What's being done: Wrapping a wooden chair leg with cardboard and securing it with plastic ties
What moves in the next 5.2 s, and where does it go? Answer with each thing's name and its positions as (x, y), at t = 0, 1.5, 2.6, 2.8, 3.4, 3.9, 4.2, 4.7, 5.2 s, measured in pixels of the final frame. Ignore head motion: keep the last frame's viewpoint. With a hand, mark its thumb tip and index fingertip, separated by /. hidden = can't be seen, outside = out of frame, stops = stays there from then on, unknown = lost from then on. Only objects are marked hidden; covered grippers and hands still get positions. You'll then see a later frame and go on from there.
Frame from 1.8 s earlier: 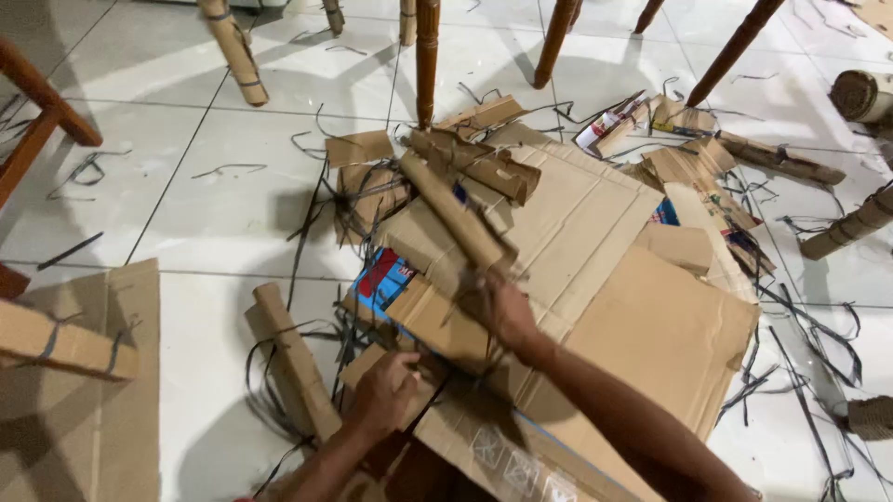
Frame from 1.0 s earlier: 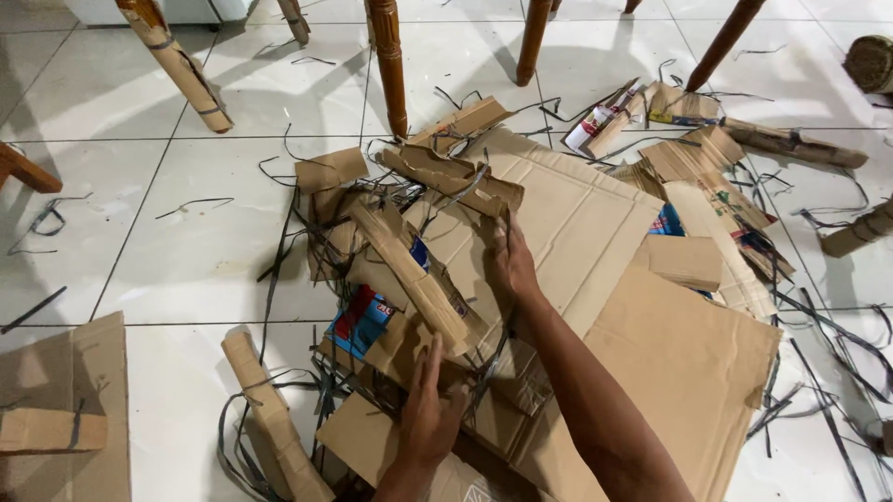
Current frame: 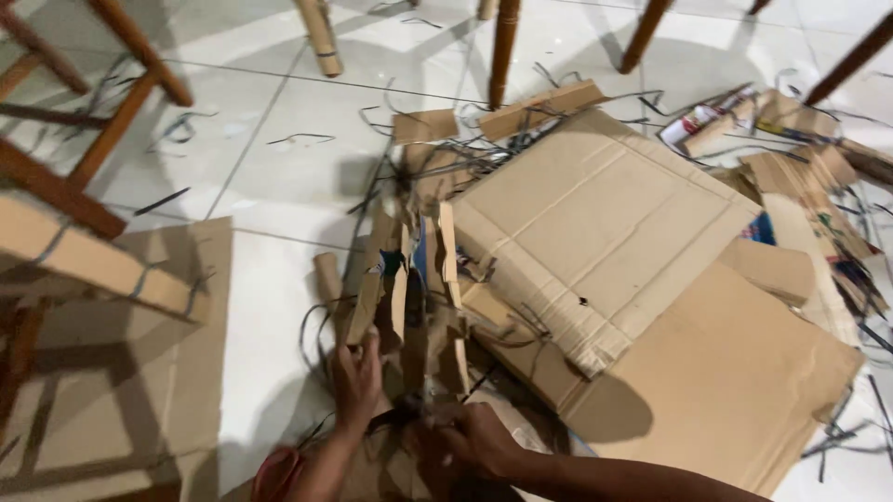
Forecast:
curled cardboard sleeve: (377, 276) outside outside outside outside outside outside outside outside
long black plastic tie: hidden (204, 494) (61, 498) (68, 490) outside outside outside outside outside
left hand: (372, 329)/(370, 367) outside outside outside outside outside outside outside (96, 483)/(83, 481)
right hand: (445, 429)/(444, 438) outside/(88, 478) outside/(45, 485) outside/(61, 477) outside outside outside outside outside

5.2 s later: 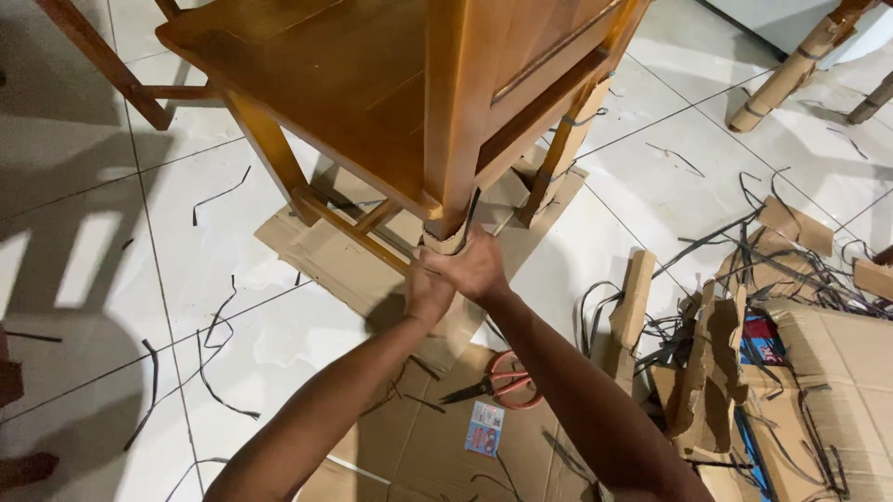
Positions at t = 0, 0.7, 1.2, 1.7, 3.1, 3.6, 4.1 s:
curled cardboard sleeve: (445, 248) (445, 259) (449, 259) (451, 264) (445, 275) stops
long black plastic tie: (473, 212) (478, 291) hidden hidden hidden (487, 293) (506, 311)
left hand: (460, 266)/(453, 259) (467, 269)/(460, 248) (470, 270)/(454, 240) (470, 283)/(451, 227) (435, 312)/(407, 281) (445, 318)/(407, 278) (450, 314)/(404, 280)
right hand: (413, 253)/(443, 232) (470, 300)/(494, 261) (418, 304)/(458, 281) (433, 301)/(444, 302) (428, 320)/(447, 296) (505, 307)/(506, 292) (543, 328)/(543, 315)

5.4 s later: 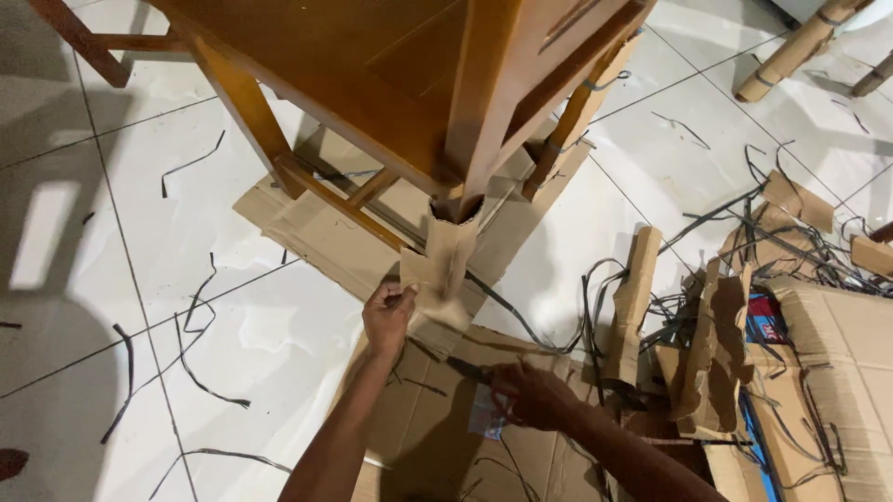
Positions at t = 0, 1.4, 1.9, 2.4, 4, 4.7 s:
curled cardboard sleeve: (445, 259) (451, 270) (459, 280) (450, 281) stops
red-handled scissors: (491, 379) (468, 395) (487, 411) (449, 412) (445, 405) (464, 386)
left hand: (413, 286)/(407, 295) (414, 324)/(414, 325) (445, 342)/(443, 333) (454, 327)/(436, 341) (455, 325)/(424, 353) (458, 327)/(427, 359)
right hand: (510, 417)/(487, 381) (473, 411)/(467, 401) (495, 420)/(482, 405) (452, 409)/(437, 426) (439, 404)/(421, 437) (463, 382)/(438, 406)

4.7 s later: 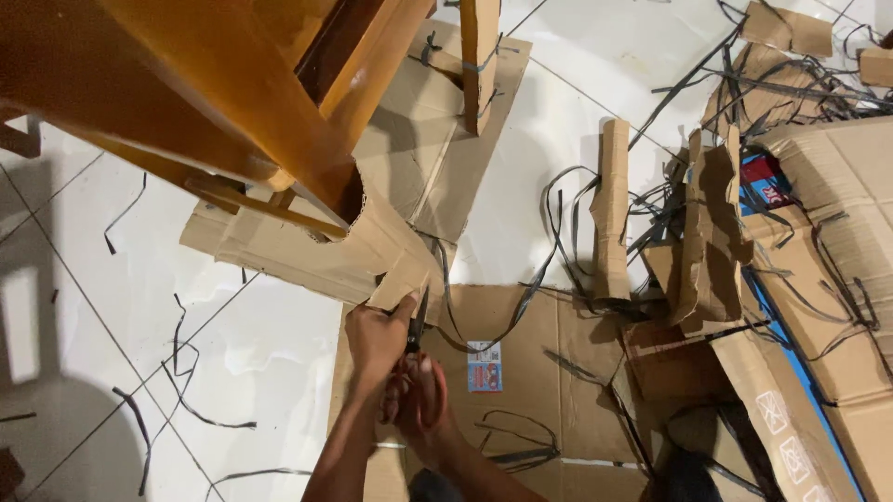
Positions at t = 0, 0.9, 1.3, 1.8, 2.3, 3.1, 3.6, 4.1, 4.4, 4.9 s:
curled cardboard sleeve: (393, 252) (390, 248) (389, 238) (391, 226) (392, 221) (398, 216) (395, 217) (395, 216) (380, 208) (391, 212)
red-handled scissors: (417, 363) (411, 397) (423, 411) stops
left hand: (416, 296)/(391, 339) (400, 290)/(394, 298) (382, 280)/(387, 292) (365, 255)/(358, 248) (433, 287)/(373, 249) (398, 242)/(414, 232) (407, 291)/(368, 252) (388, 243)/(357, 213) (392, 207)/(296, 169) (406, 209)/(380, 178)
right hand: (420, 356)/(402, 387) (409, 390)/(407, 411) (426, 414)/(431, 402) (400, 279)/(418, 226) (385, 262)/(409, 244) (348, 243)/(393, 221) (367, 237)/(415, 216) (395, 242)/(433, 217) (378, 222)/(412, 225) (388, 238)/(413, 216)

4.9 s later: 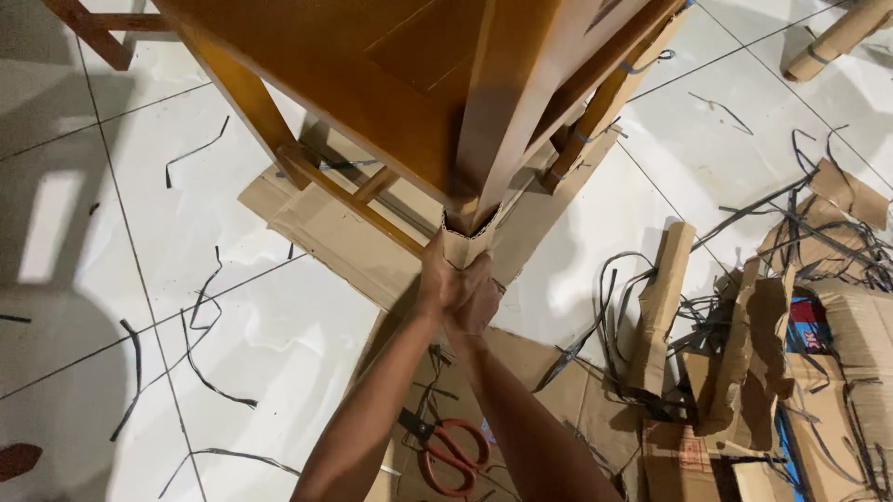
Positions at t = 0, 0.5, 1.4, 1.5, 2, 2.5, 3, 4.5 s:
long black plastic tie: (554, 371) (554, 371) (554, 371) (485, 380) (475, 330) (543, 274) (501, 227) (472, 251)
left hand: (491, 253)/(475, 216) (488, 258)/(451, 237) (494, 249)/(479, 217) (489, 247)/(475, 222) (490, 248)/(477, 219) (468, 232)/(472, 195) (479, 240)/(471, 215) (437, 254)/(442, 264)
right hand: (450, 270)/(481, 257) (452, 280)/(487, 264) (444, 290)/(469, 267) (450, 297)/(475, 264) (486, 375)/(492, 367) (559, 283)/(552, 274) (453, 253)/(476, 211) (470, 261)/(492, 225)

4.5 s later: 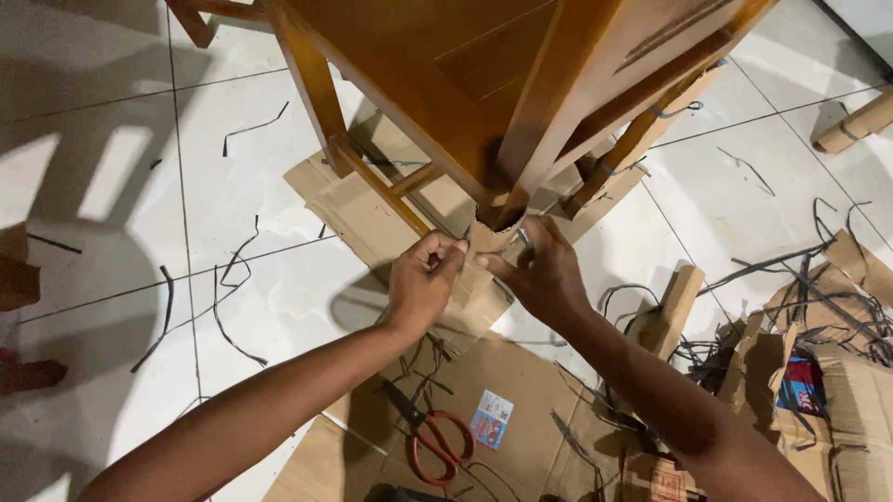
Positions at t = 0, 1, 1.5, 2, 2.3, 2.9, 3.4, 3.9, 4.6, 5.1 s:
long black plastic tie: (491, 251) (489, 268) (481, 280) (465, 292) (464, 293) (470, 297) (492, 335) (500, 344) (486, 282) (472, 271)
left hand: (460, 247)/(462, 257) (498, 249)/(494, 264) (494, 254)/(486, 265) (492, 262)/(486, 271) (495, 265)/(491, 272) (488, 254)/(487, 267) (487, 255)/(488, 271) (480, 265)/(488, 266) (482, 270)/(489, 262) (481, 278)/(484, 278)
right hand: (488, 259)/(513, 230) (490, 303)/(476, 294) (482, 320)/(478, 322) (491, 291)/(492, 284) (492, 290)/(505, 281) (477, 345)/(488, 358) (551, 470)/(574, 470) unknown

